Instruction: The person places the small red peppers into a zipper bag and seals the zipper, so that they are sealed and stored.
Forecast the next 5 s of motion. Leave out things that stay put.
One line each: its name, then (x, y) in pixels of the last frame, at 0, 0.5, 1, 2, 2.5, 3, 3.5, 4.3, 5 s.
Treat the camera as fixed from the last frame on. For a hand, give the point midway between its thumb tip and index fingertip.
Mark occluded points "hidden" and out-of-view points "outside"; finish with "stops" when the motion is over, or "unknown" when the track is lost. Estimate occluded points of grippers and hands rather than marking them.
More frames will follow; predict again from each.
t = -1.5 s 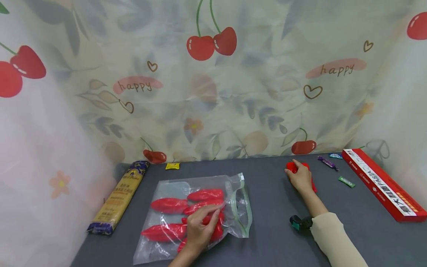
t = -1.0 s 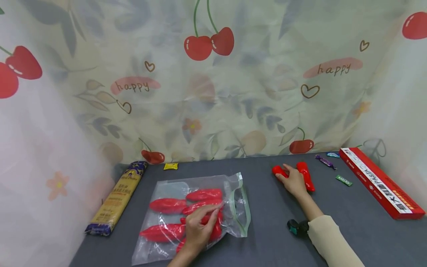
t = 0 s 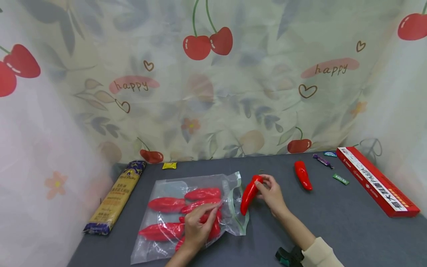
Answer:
small red pepper: (250, 194) (240, 205) (240, 205) (236, 210) hidden hidden hidden hidden hidden
small red pepper: (303, 175) (303, 175) (303, 175) (303, 175) (303, 175) (303, 175) (302, 176) (300, 187) (269, 195)
right hand: (255, 177) (250, 188) (250, 188) (249, 191) (234, 201) (274, 172) (300, 164) (292, 171) (278, 169)

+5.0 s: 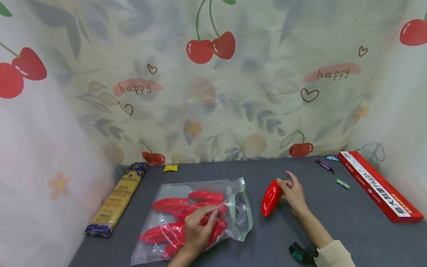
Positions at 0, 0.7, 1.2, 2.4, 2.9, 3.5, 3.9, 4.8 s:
clear zipper bag of red peppers: (192, 220) (192, 220) (192, 220) (192, 221) (192, 221) (196, 223) (205, 217) (242, 172)
small red pepper: (271, 198) (245, 211) (243, 214) hidden hidden hidden hidden hidden
left hand: (218, 206) (218, 206) (218, 206) (218, 206) (224, 208) (234, 218) (235, 213) (214, 121)
right hand: (280, 173) (257, 190) (258, 194) (248, 197) (246, 202) (241, 199) (245, 186) (246, 126)

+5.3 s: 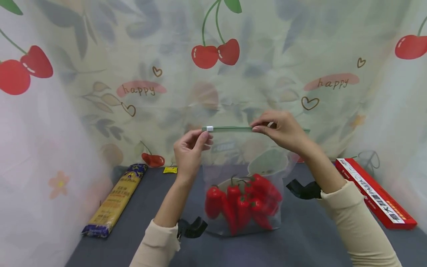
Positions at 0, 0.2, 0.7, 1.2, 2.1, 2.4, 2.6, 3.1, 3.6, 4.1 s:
clear zipper bag of red peppers: (246, 182) (245, 182) (244, 184) (243, 184) (244, 183) (241, 179) (241, 147) (244, 137) (245, 188) (240, 212)
left hand: (210, 133) (206, 135) (203, 137) (194, 138) (198, 136) (187, 144) (180, 168) (208, 176) (192, 176) (198, 193)
right hand: (251, 131) (245, 131) (206, 138) (246, 135) (253, 132) (237, 129) (244, 96) (276, 86) (286, 167) (280, 199)

